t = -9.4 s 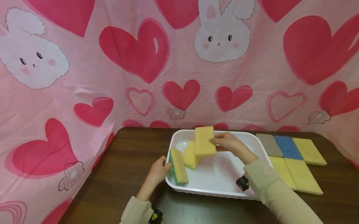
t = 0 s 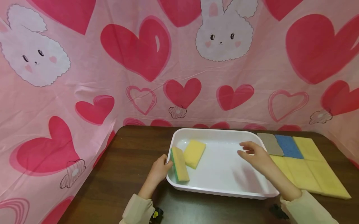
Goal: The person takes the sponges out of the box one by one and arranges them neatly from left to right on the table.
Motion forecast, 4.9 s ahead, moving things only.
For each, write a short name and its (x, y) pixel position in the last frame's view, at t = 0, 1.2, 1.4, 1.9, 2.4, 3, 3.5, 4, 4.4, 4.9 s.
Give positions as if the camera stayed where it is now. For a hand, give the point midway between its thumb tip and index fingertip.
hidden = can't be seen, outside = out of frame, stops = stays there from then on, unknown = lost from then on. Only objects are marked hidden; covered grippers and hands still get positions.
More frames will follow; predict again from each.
green and yellow sponge: (179, 164) (178, 164) (179, 164) (178, 164) (177, 163) (183, 162) (190, 159) (200, 151) (213, 150) (232, 151)
right hand: (241, 150) (180, 170) (178, 171) (177, 172) (180, 171) (187, 170) (196, 166) (206, 159) (219, 157) (240, 159)

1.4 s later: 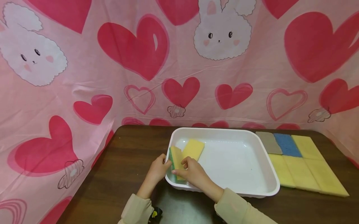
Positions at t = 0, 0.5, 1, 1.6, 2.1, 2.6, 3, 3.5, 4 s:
green and yellow sponge: (177, 163) (176, 163) (176, 162) (181, 161) (189, 158) (199, 151) (211, 149) (230, 150) (253, 155)
right hand: (177, 171) (176, 171) (179, 171) (186, 170) (194, 166) (205, 158) (218, 157) (238, 158) (265, 161)

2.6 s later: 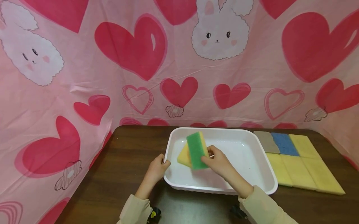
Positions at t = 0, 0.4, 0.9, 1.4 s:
green and yellow sponge: (197, 151) (210, 149) (229, 150) (252, 154)
right hand: (203, 158) (217, 156) (237, 157) (263, 160)

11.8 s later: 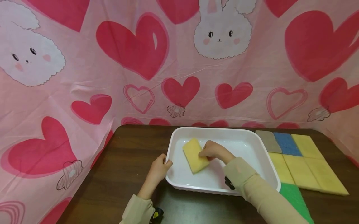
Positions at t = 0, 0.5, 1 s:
yellow sponge: (196, 156) (197, 146) (205, 135)
right hand: (203, 158) (203, 150) (211, 139)

